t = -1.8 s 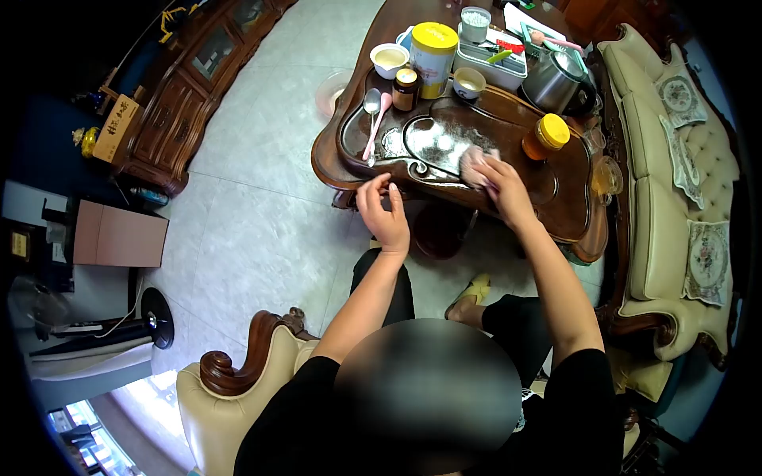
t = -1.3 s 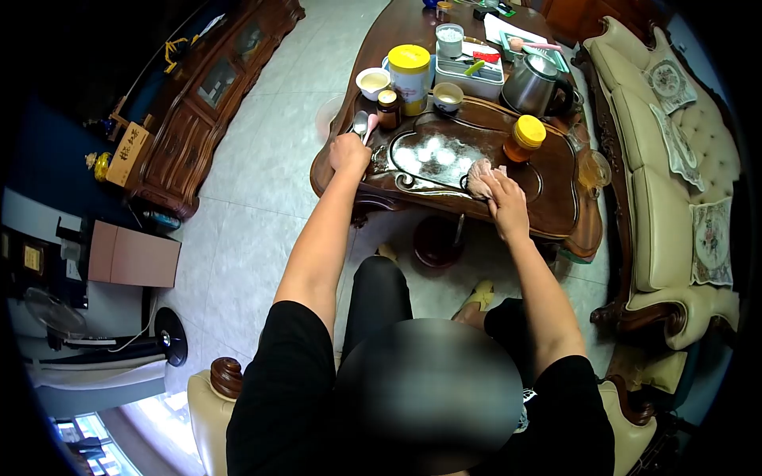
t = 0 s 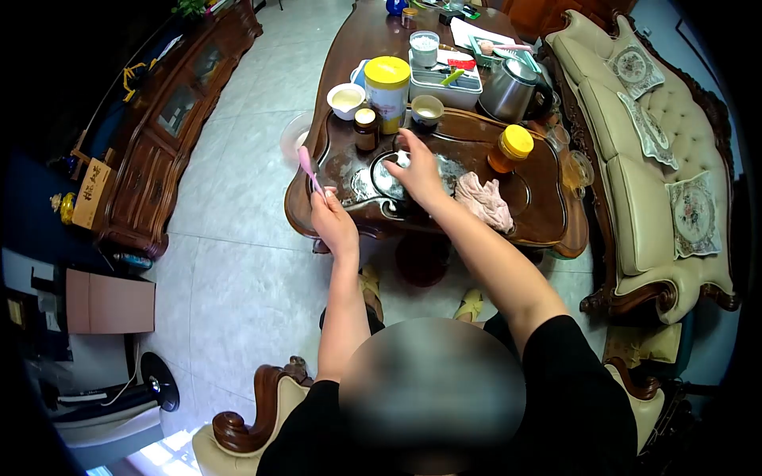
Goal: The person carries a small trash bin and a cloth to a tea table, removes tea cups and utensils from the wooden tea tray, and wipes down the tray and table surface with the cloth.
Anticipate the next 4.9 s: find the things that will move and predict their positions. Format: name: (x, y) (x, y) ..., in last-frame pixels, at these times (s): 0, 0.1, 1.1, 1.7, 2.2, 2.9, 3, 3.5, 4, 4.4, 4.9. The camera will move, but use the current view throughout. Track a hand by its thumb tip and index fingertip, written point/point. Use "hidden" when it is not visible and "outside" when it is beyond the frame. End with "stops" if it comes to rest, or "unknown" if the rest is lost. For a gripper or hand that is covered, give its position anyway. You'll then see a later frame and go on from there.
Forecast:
pink spoon and metal spoon: (313, 175) (319, 170) (316, 163) (309, 162) stops
small brown jar with gold lid: (366, 130) (366, 130) (467, 119) (459, 113) stops
tall canister with yellow lid: (387, 92) (387, 92) (387, 92) (387, 92) (387, 98) (558, 176) (561, 166) (555, 146) stops
left hand: (328, 191)/(331, 192) (332, 187)/(336, 188) (332, 179)/(335, 178) (325, 179)/(329, 179) stops
right hand: (385, 167)/(401, 135) (369, 155)/(392, 125) (453, 131)/(474, 124) (413, 121)/(444, 89) (370, 104)/(403, 78) (552, 179)/(573, 163) (555, 168)/(574, 154) (547, 150)/(565, 137) (495, 119)/(505, 88) (334, 115)/(350, 70) (347, 124)/(358, 86)

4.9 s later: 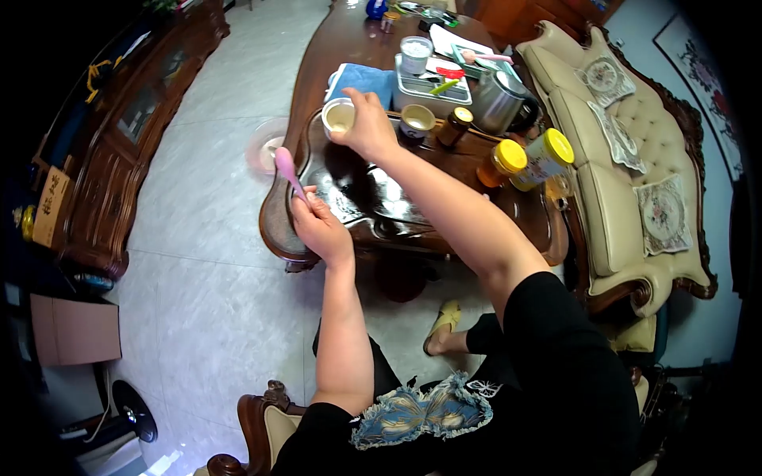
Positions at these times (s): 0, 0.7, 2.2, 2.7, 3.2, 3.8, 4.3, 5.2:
pink cloth: (465, 217) (465, 217) (465, 217) (465, 217) (460, 210) (428, 183) (411, 129) (310, 195)
pink spoon and metal spoon: (292, 176) (302, 173) (315, 167) (317, 166) (299, 170) (289, 174) (279, 178) (252, 196)
white spouted tea cup: (341, 118) (541, 212) stops
blue patterned tea cup: (417, 121) (417, 121) (416, 139) (455, 165) stops
left hand: (309, 195)/(313, 193) (320, 192)/(324, 189) (329, 189)/(329, 187) (330, 188)/(332, 185) (314, 192)/(316, 189) (305, 194)/(309, 192) (297, 199)/(300, 196) (274, 211)/(279, 209)
right hand: (333, 134)/(347, 92) (533, 219)/(556, 193) (411, 154)/(418, 122) (454, 178)/(456, 143) (470, 228)/(469, 208) (421, 174)/(424, 153) (388, 124)/(403, 107) (310, 231)/(295, 213)

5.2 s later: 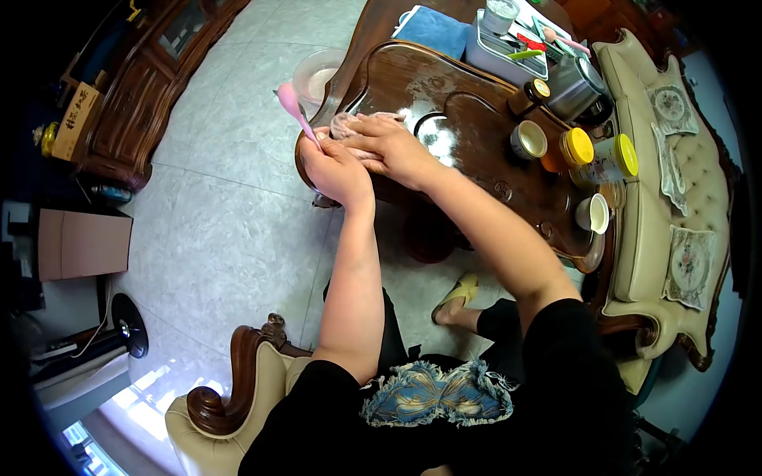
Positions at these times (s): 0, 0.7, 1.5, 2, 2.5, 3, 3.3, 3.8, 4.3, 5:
pink cloth: (361, 129) (434, 118) (399, 156) (474, 145) (448, 144) (433, 107) (453, 152) (452, 142) (455, 148) (392, 73)
pink spoon and metal spoon: (298, 114) (301, 111) (305, 110) (304, 108) (311, 104) (311, 106) (306, 107) (312, 105) (314, 104) (294, 110)
left hand: (320, 135)/(325, 134) (320, 132)/(328, 132) (325, 133)/(331, 132) (321, 130)/(330, 130) (330, 128)/(336, 127) (329, 126)/(336, 124) (326, 128)/(333, 129) (331, 127)/(337, 126) (332, 126)/(339, 125) (312, 132)/(318, 130)
right hand: (356, 165)/(342, 142) (432, 126)/(429, 111) (400, 180)/(387, 161) (482, 114)/(467, 118) (418, 141)/(427, 105) (418, 118)/(410, 88) (451, 179)/(429, 153) (451, 162)/(424, 146) (454, 168)/(431, 157) (365, 62)/(359, 46)

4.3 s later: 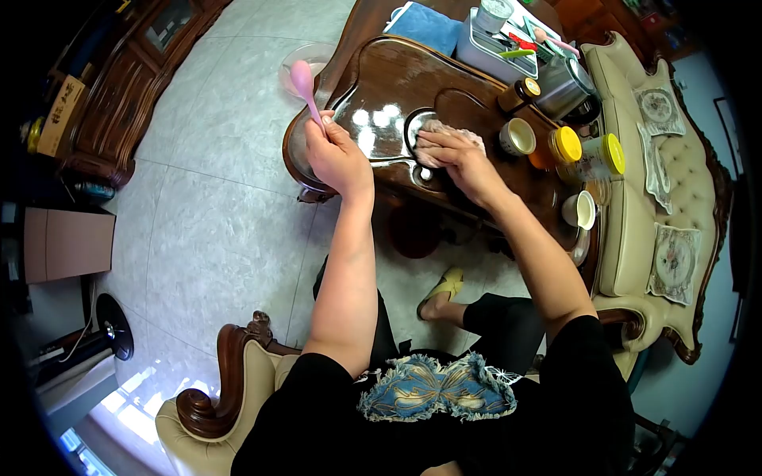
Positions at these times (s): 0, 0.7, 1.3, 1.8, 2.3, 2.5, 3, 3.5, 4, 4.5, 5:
pink cloth: (448, 143) (385, 68) (355, 123) (424, 174) (419, 80) (395, 90) (431, 147) (436, 156) (436, 181) (451, 167) (436, 178)
pink spoon and metal spoon: (308, 95) (287, 101) (262, 115) (266, 112) (271, 109) (277, 105) (292, 101) (295, 101) (291, 103) (296, 100) (308, 95)
left hand: (326, 118)/(333, 117) (305, 123)/(311, 121) (289, 130)/(295, 126) (292, 130)/(299, 126) (296, 123)/(304, 123) (302, 122)/(309, 121) (317, 122)/(323, 119) (317, 121)/(325, 120) (314, 121)/(322, 121) (318, 118)/(326, 119) (328, 116)/(336, 118)
right hand: (446, 163)/(424, 152) (359, 55)/(353, 40) (320, 160)/(311, 150) (441, 199)/(421, 196) (381, 77)/(393, 55) (358, 96)/(365, 68) (424, 172)/(403, 153) (410, 166)/(403, 145) (426, 209)/(406, 193) (457, 187)/(441, 177) (434, 203)/(410, 192)

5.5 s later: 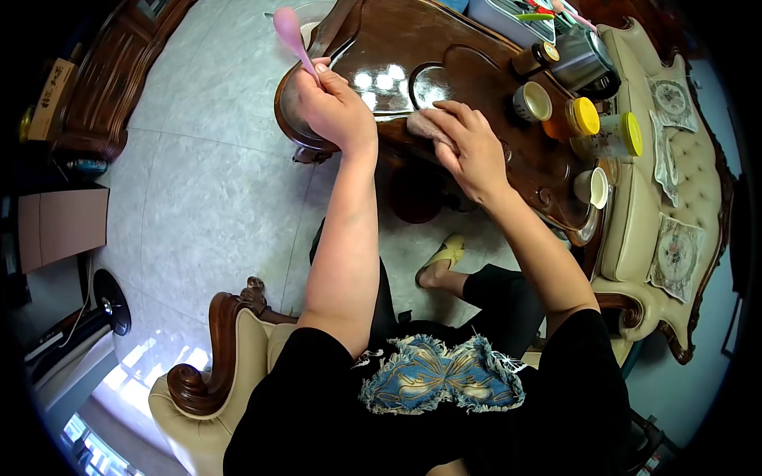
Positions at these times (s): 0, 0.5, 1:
pink cloth: (431, 126) (442, 126) (486, 133)
right hand: (444, 144)/(426, 116) (431, 128)/(431, 117) (435, 142)/(433, 142)

